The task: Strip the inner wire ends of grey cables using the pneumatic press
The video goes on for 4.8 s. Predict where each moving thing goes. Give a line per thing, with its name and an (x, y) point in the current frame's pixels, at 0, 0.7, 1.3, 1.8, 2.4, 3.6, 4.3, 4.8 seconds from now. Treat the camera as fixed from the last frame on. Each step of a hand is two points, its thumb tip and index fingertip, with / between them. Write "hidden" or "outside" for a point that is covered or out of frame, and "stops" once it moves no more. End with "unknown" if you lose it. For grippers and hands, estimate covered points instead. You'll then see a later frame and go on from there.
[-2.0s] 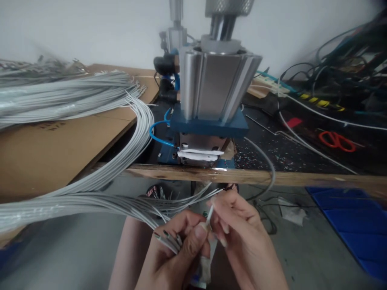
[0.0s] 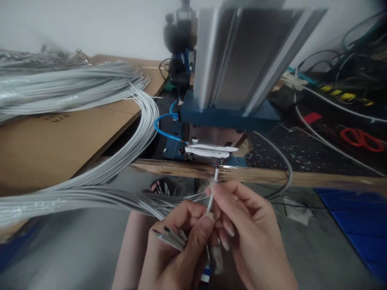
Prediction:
bundle of grey cables: (91, 198) (123, 190) (130, 191) (127, 192) (111, 196) (78, 202) (91, 201) (90, 198)
single grey cable: (211, 200) (215, 174) (212, 172) (212, 172) (210, 195) hidden hidden hidden
single grey cable: hidden hidden hidden hidden hidden hidden (221, 222) (212, 203)
left hand: (220, 214)/(217, 238) (225, 184)/(225, 201) (216, 177)/(223, 197) (216, 179)/(224, 199) (214, 204)/(212, 230) (239, 245)/(208, 232) (224, 231)/(218, 267) (215, 214)/(211, 244)
right hand: (209, 182)/(213, 205) (214, 160)/(211, 171) (208, 161)/(209, 168) (210, 158)/(211, 171) (210, 180)/(210, 195) (194, 231)/(191, 232) (220, 215)/(235, 224) (219, 200)/(211, 206)

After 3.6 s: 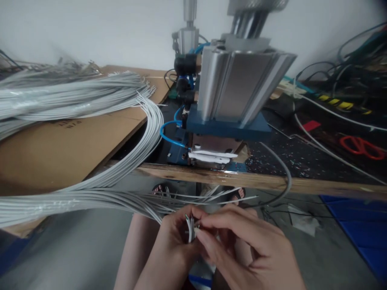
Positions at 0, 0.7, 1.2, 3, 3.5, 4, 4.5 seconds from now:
bundle of grey cables: (94, 201) (105, 200) (105, 198) hidden hidden (111, 195) (127, 192)
single grey cable: hidden (222, 224) (214, 205) (227, 237) (210, 199) (214, 192) (217, 180)
left hand: (239, 246)/(210, 234) (225, 232)/(219, 267) (216, 215)/(213, 245) unknown
right hand: (197, 231)/(194, 232) (221, 216)/(235, 225) (220, 202)/(213, 208) (220, 229)/(243, 234) (207, 199)/(207, 205) (209, 174)/(212, 192) (212, 164)/(211, 174)

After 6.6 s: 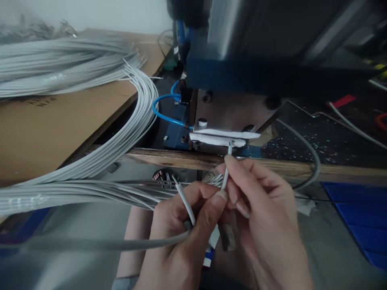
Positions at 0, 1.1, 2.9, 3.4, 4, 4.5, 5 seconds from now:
bundle of grey cables: (91, 192) (53, 200) hidden hidden (73, 197) (96, 189) (99, 190)
single grey cable: hidden hidden (245, 278) (222, 213) (222, 185) (232, 172) (226, 170)
left hand: (223, 198)/(225, 228) (235, 235)/(219, 234) unknown
right hand: (222, 160)/(233, 197) (206, 240)/(203, 224) outside/(274, 279) (222, 190)/(221, 212) (214, 162)/(215, 179) (229, 147)/(226, 167) (220, 147)/(220, 166)

